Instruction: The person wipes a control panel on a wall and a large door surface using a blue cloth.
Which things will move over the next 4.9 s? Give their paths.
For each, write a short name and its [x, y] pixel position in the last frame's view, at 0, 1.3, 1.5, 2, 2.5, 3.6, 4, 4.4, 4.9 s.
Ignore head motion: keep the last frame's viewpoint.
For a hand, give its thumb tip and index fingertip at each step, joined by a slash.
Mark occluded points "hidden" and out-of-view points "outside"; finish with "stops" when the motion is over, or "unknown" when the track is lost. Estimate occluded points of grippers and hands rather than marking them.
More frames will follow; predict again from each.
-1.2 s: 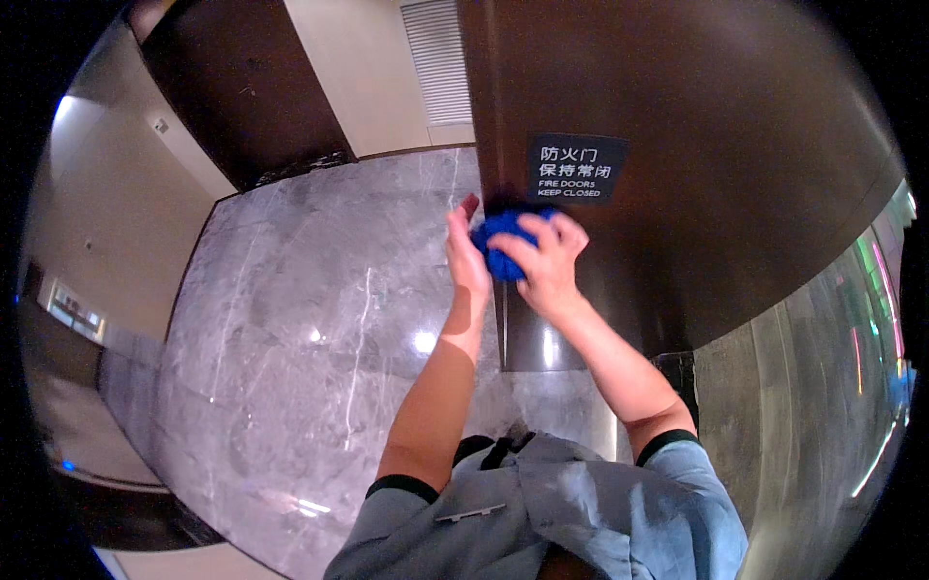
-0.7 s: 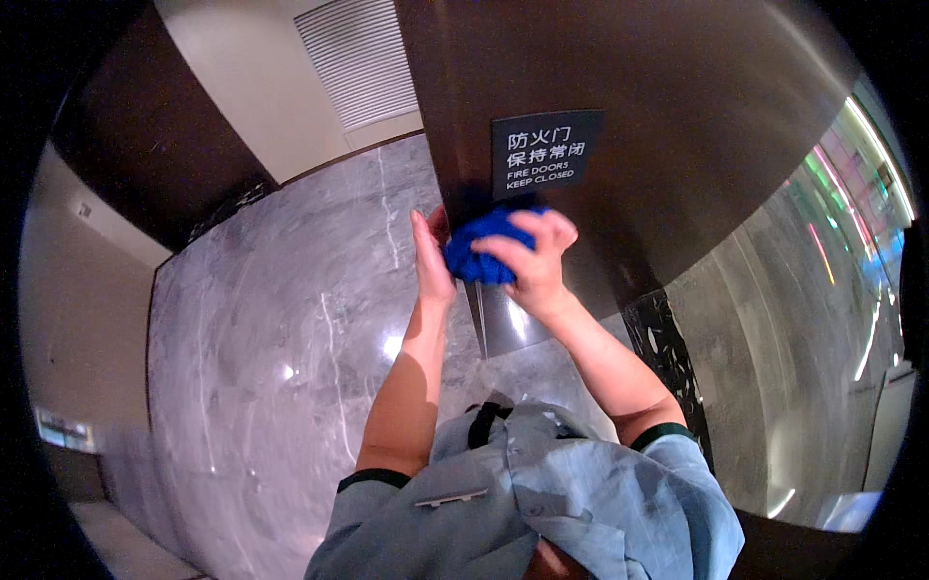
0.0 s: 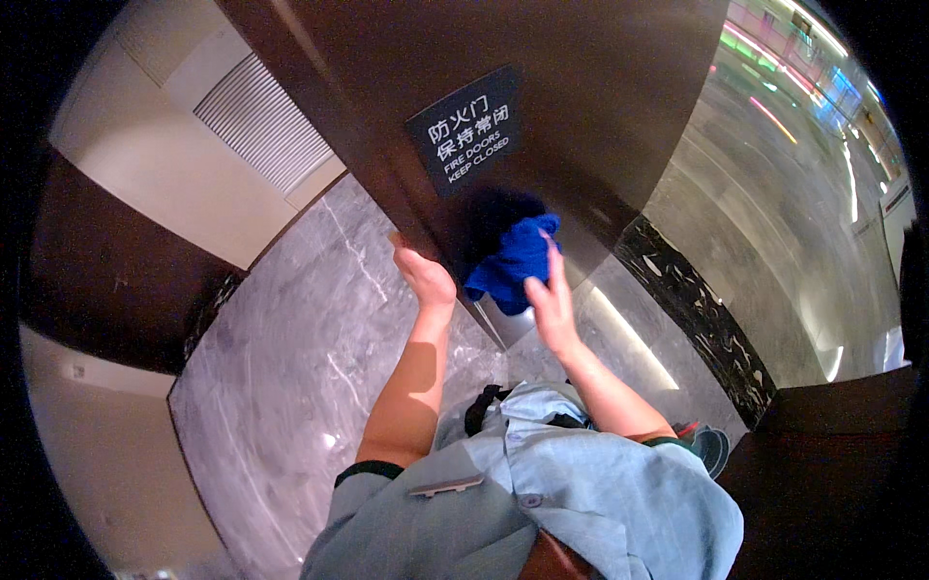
blue cloth: [512, 264] [489, 132] [541, 77] [527, 112] [536, 111] [496, 267] [499, 240] [506, 338] [478, 323]
brown fire door with sign: [523, 138] [546, 87] [554, 103] [580, 92] [582, 90] [719, 129] [758, 213] [729, 224] [516, 115]
left hand: [399, 237]/[402, 207] [423, 239]/[442, 216] [423, 232]/[445, 214] [430, 229]/[446, 210] [430, 231]/[445, 210] [460, 238]/[467, 209] [479, 267]/[473, 209] [450, 280]/[468, 218] [430, 306]/[434, 299]
right hand: [515, 287]/[531, 239] [472, 135]/[459, 106] [535, 61]/[543, 29] [517, 106]/[528, 65] [521, 111]/[529, 70] [537, 205]/[584, 163] [488, 176]/[661, 122] [551, 273]/[556, 254] [501, 293]/[496, 295]

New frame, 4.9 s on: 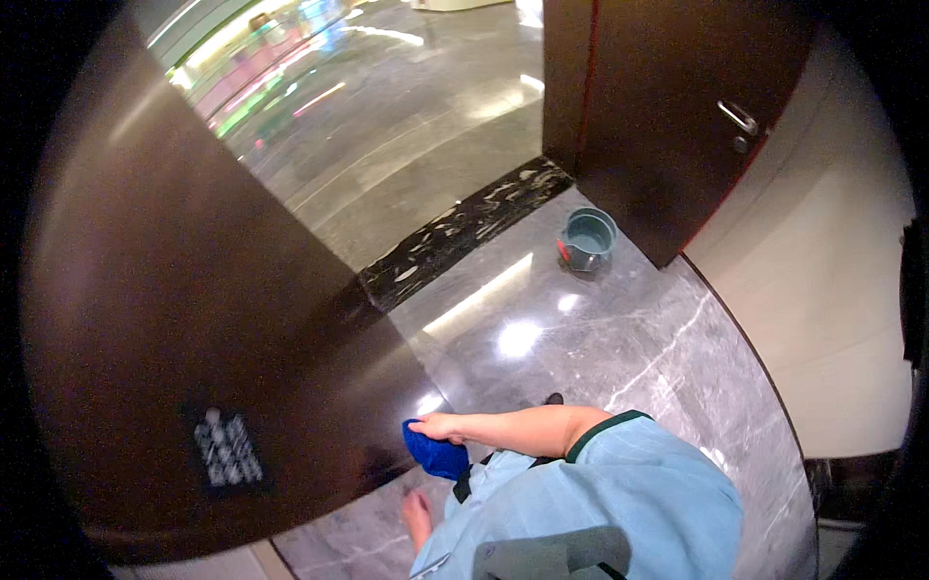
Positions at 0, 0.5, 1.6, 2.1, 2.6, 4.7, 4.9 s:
blue cloth: [436, 449] [494, 318] [557, 296] [555, 261] [493, 248] [440, 38] [437, 38]
gray-green bucket with red handle grip: [586, 241] [586, 241] [586, 241] [586, 237] [570, 225] [476, 44] [495, 46]
left hand: [414, 492]/[407, 487] [506, 323]/[498, 318] [560, 290]/[556, 306] [561, 252]/[552, 276] [486, 241]/[490, 261] [432, 35]/[439, 36] [429, 36]/[436, 36]
right hand: [408, 424]/[410, 429] [495, 287]/[481, 300] [583, 307]/[585, 292] [565, 267]/[565, 270] [572, 211]/[576, 216] [480, 37]/[483, 38] [502, 38]/[504, 38]

